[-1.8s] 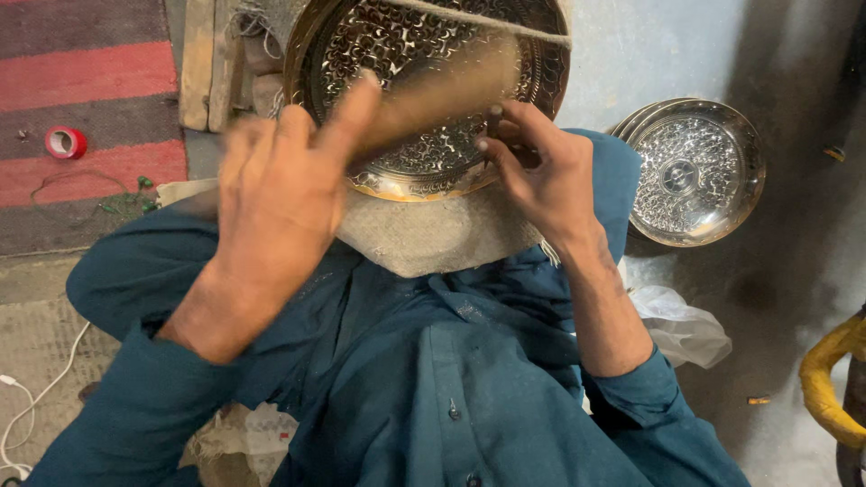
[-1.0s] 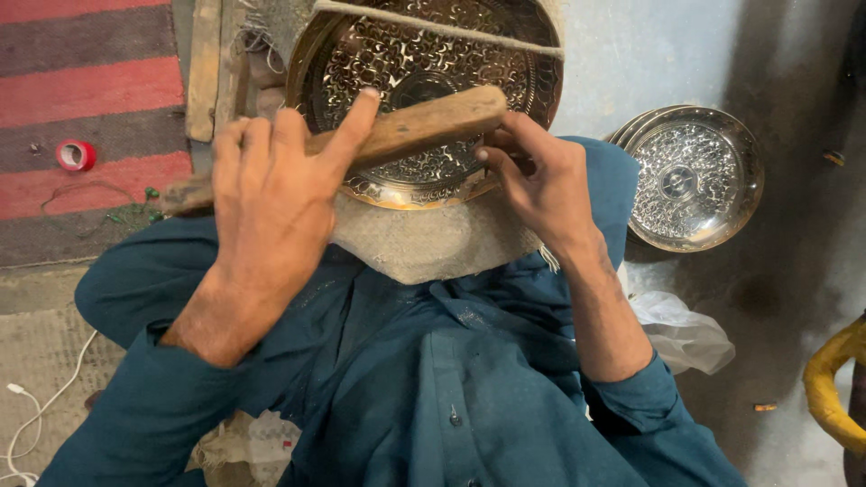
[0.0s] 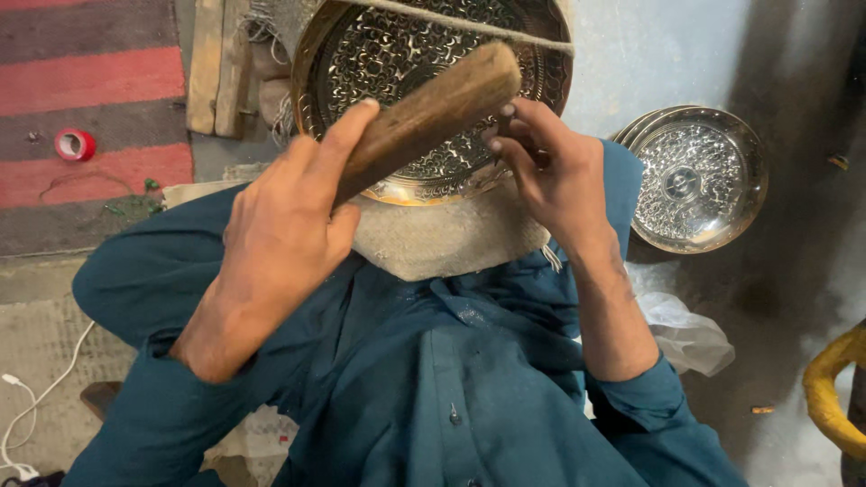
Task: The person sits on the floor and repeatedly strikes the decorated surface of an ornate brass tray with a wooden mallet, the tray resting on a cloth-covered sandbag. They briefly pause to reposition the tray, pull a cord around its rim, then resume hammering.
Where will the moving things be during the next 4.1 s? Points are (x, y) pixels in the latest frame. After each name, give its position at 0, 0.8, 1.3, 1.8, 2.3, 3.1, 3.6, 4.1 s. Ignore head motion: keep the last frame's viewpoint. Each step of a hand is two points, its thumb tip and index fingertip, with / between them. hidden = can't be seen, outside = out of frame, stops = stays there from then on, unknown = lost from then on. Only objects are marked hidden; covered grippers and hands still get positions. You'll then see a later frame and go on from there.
wooden mallet stick: (355, 160) (361, 142) (353, 147) (359, 141) (360, 141) (357, 160) (357, 146) (363, 146)
left hand: (343, 202)/(361, 102) (339, 177)/(371, 85) (340, 169)/(371, 79) (336, 169)/(369, 85) (334, 168)/(368, 82) (355, 202)/(359, 104) (356, 186)/(357, 83) (345, 175)/(374, 91)

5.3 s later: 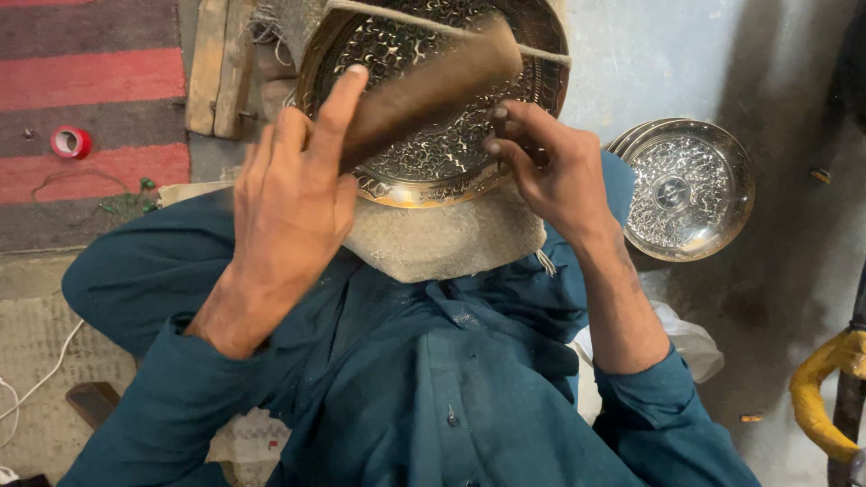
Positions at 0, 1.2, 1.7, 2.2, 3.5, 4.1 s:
wooden mallet stick: (360, 135) (313, 367) (324, 369) (324, 369) (324, 369) (326, 331)
small metal punch with red tape: (497, 130) (618, 133) (596, 83) (579, 121) (576, 211) (480, 152)
left hand: (331, 167)/(362, 84) (322, 386)/(338, 327) (326, 141)/(305, 108) (330, 37)/(315, 0) (337, 262)/(312, 202) (343, 344)/(338, 311)
right hand: (497, 143)/(502, 104) (609, 115)/(607, 101) (577, 56)/(570, 59) (584, 81)/(565, 77) (582, 201)/(587, 187) (470, 164)/(480, 141)

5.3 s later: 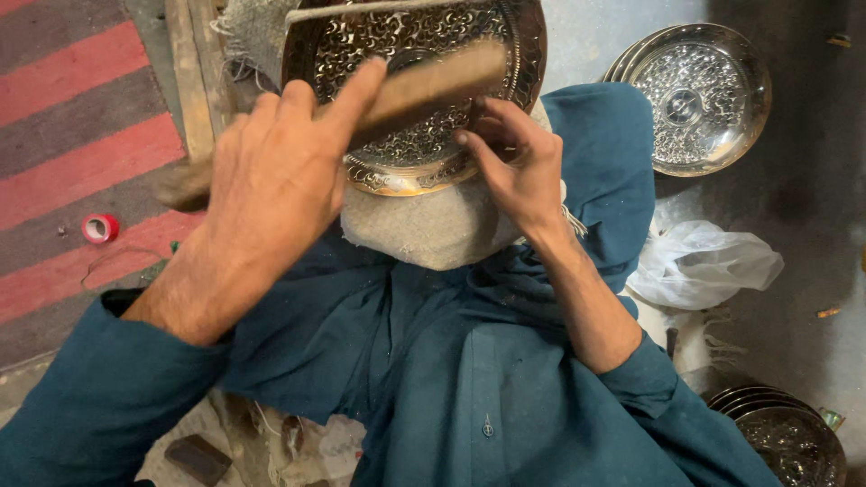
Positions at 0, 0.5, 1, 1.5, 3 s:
wooden mallet stick: (336, 124) (321, 136) (350, 111) (349, 91) (356, 117)
left hand: (330, 155)/(371, 62) (323, 147)/(368, 52) (316, 140)/(371, 56) (316, 130)/(361, 39) (331, 165)/(357, 70)

